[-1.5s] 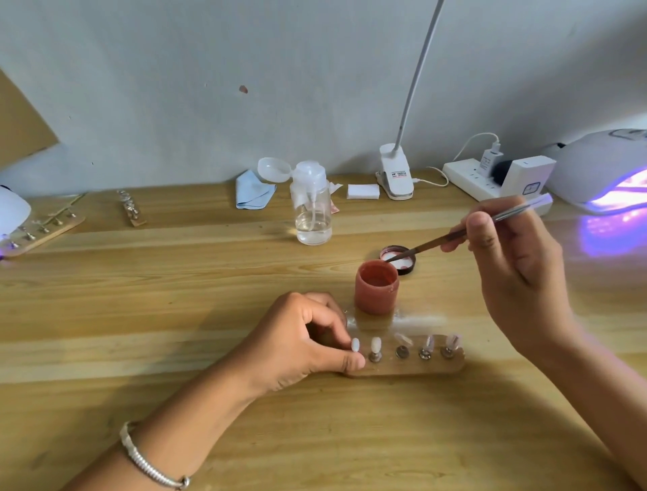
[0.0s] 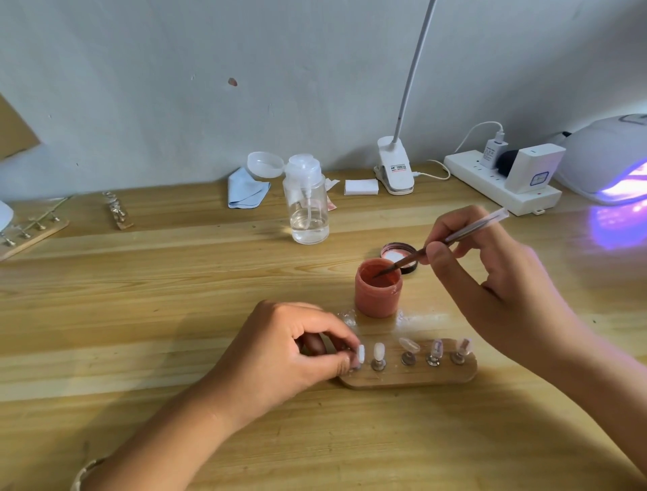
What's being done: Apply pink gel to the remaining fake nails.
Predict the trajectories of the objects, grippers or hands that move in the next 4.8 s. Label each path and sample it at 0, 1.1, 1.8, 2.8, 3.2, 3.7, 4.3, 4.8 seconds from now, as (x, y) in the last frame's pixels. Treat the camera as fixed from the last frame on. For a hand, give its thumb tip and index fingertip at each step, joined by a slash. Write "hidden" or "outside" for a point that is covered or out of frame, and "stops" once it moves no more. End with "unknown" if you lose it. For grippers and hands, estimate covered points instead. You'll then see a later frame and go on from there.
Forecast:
thin nail brush: (443, 243) (463, 267) (462, 267) (466, 266) (467, 265) (460, 272) (467, 273) (473, 269)
fake nail on metal holder: (360, 356) (339, 300) (341, 302) (343, 303) (342, 302) (341, 303) (339, 303) (333, 296)
left hand: (353, 362)/(363, 347) (346, 317)/(340, 307) (346, 319)/(338, 311) (347, 318)/(340, 310) (347, 317)/(340, 311) (347, 319)/(339, 313) (344, 318)/(338, 312) (342, 310)/(338, 302)
right hand: (426, 248)/(428, 250) (462, 263)/(463, 250) (451, 263)/(451, 256) (452, 262)/(451, 257) (456, 259)/(456, 254) (445, 267)/(445, 262) (453, 267)/(455, 269) (457, 264)/(458, 263)

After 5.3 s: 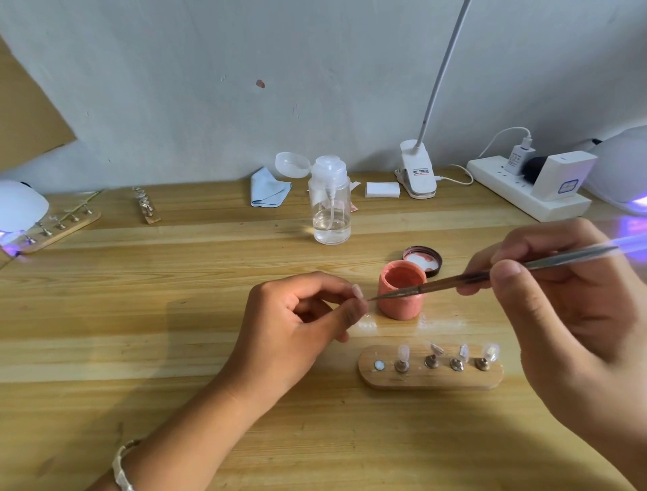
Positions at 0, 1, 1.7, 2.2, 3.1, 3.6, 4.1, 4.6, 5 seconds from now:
thin nail brush: (511, 269) (500, 257) (514, 266) (493, 274) (506, 281) (509, 265) (515, 259) (510, 272) (509, 279)
left hand: (368, 306)/(364, 296) (367, 304)/(363, 291) (369, 310)/(365, 297) (366, 315)/(362, 310) (367, 309)/(365, 300) (367, 308)/(362, 302) (369, 309)/(362, 302) (368, 317)/(364, 312) (368, 318)/(364, 314)
right hand: (504, 264)/(504, 259) (495, 255)/(496, 252) (497, 263)/(498, 260) (480, 271)/(479, 267) (489, 274)/(491, 276) (495, 261)/(497, 259) (507, 248)/(505, 251) (497, 269)/(497, 273) (493, 273)/(493, 278)

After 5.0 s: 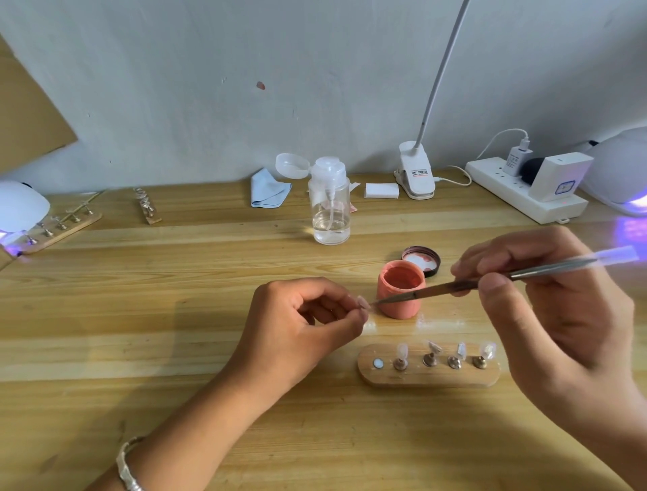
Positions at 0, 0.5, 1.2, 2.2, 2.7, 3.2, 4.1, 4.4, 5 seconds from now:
thin nail brush: (504, 277) (488, 279) (505, 273) (489, 270) (484, 266) (523, 238) (483, 257) (463, 257) (456, 257)
fake nail on metal holder: (363, 303) (363, 303) (362, 302) (358, 297) (357, 296) (386, 345) (377, 357) stops
fake nail on metal holder: (401, 357) (401, 357) (401, 357) (401, 357) (401, 357) (401, 357) (406, 358) (410, 369) (375, 296)
left hand: (367, 317)/(363, 312) (367, 319)/(363, 314) (363, 314)/(363, 310) (367, 309)/(362, 305) (365, 309)/(361, 304) (398, 359)/(392, 343) (416, 365)/(415, 357) (413, 360)/(411, 361) (377, 308)/(380, 300)
right hand: (488, 272)/(489, 276) (472, 272)/(470, 267) (488, 269)/(492, 266) (474, 269)/(478, 264) (474, 264)/(476, 261) (523, 230)/(525, 233) (468, 257)/(469, 260) (450, 260)/(452, 259) (441, 257)/(446, 261)

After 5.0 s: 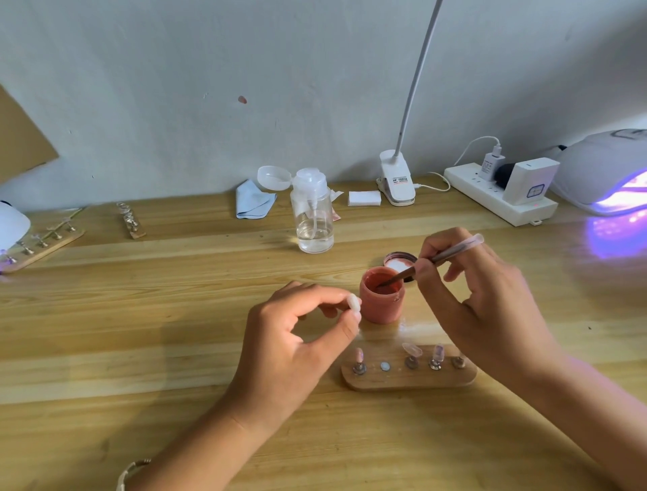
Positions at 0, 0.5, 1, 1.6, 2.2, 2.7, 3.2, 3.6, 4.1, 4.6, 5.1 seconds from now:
thin nail brush: (430, 262) (477, 232) (461, 248) (449, 257) (450, 259) (452, 262) (451, 263) (460, 260) (471, 255) (457, 260) (465, 267)
fake nail on metal holder: (354, 303) (349, 294) (346, 295) (347, 295) (347, 295) (348, 295) (347, 296) (348, 296) (347, 296) (339, 292) (337, 292)
left hand: (357, 314)/(359, 307) (351, 306)/(351, 297) (350, 307)/(351, 294) (352, 309)/(353, 297) (354, 309)/(352, 296) (354, 309)/(350, 295) (353, 309)/(350, 295) (354, 308)/(351, 295) (357, 308)/(353, 294) (347, 303)/(346, 291) (347, 303)/(343, 292)
right hand: (415, 263)/(420, 266) (479, 221)/(481, 225) (468, 241)/(466, 243) (452, 253)/(449, 251) (453, 254)/(448, 253) (453, 257)/(450, 255) (451, 259)/(449, 259) (458, 255)/(458, 252) (468, 249)/(467, 252) (457, 257)/(451, 253) (461, 256)/(452, 265)

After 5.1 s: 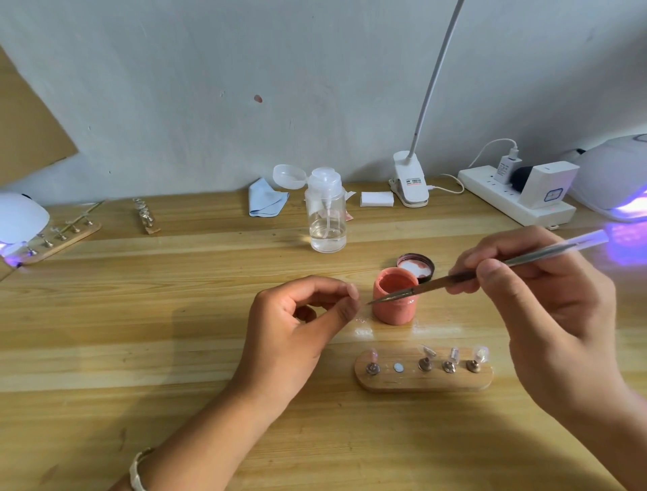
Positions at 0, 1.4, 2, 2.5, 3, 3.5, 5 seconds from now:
thin nail brush: (487, 269) (491, 276) (486, 268) (491, 270) (492, 273) (483, 267) (499, 242)
oval wooden nail stand: (425, 372) (425, 372) (425, 372) (425, 372) (425, 372) (425, 372) (409, 373)
fake nail on metal holder: (353, 292) (357, 297) (358, 298) (358, 297) (355, 295) (354, 295) (375, 358)
left hand: (363, 302)/(359, 292) (361, 311)/(365, 300) (361, 311)/(367, 299) (363, 310)/(366, 297) (363, 304)/(362, 293) (365, 306)/(361, 294) (404, 391)/(390, 346)
right hand: (484, 259)/(474, 267) (481, 269)/(468, 277) (478, 265)/(469, 269) (485, 264)/(471, 270) (487, 259)/(475, 270) (486, 255)/(474, 267) (493, 232)/(492, 238)

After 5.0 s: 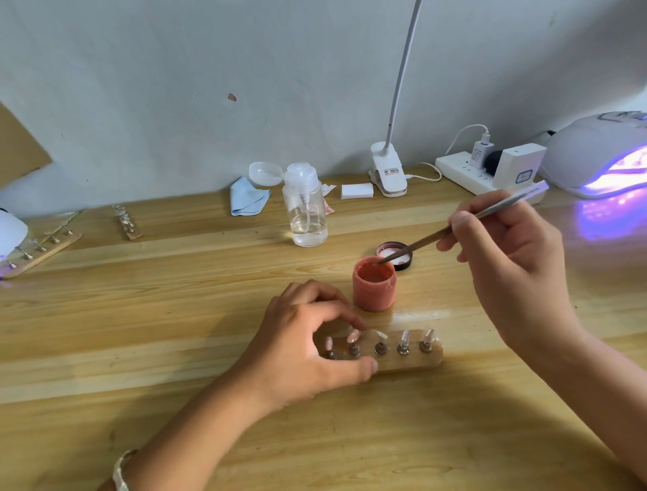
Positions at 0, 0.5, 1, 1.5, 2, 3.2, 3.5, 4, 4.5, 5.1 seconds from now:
thin nail brush: (462, 224) (420, 249) (423, 249) (464, 219) (457, 228) (429, 242) (431, 243) (435, 239) (446, 238) (449, 239)
fake nail on metal holder: (381, 342) (377, 340) (381, 348) (335, 281) (327, 274) (328, 283) stops
left hand: (381, 372)/(369, 331) (384, 348)/(379, 334) (380, 344)/(380, 339) (344, 297)/(348, 288) (336, 286)/(343, 285) (348, 297)/(345, 286) (348, 296)/(345, 286) stops
right hand: (456, 215)/(455, 221) (409, 253)/(410, 256) (411, 250)/(409, 254) (469, 206)/(460, 209) (457, 228)/(447, 227) (432, 237)/(425, 237) (436, 239)/(425, 238) (447, 234)/(431, 233) (451, 233)/(442, 233) (454, 234)/(442, 236)

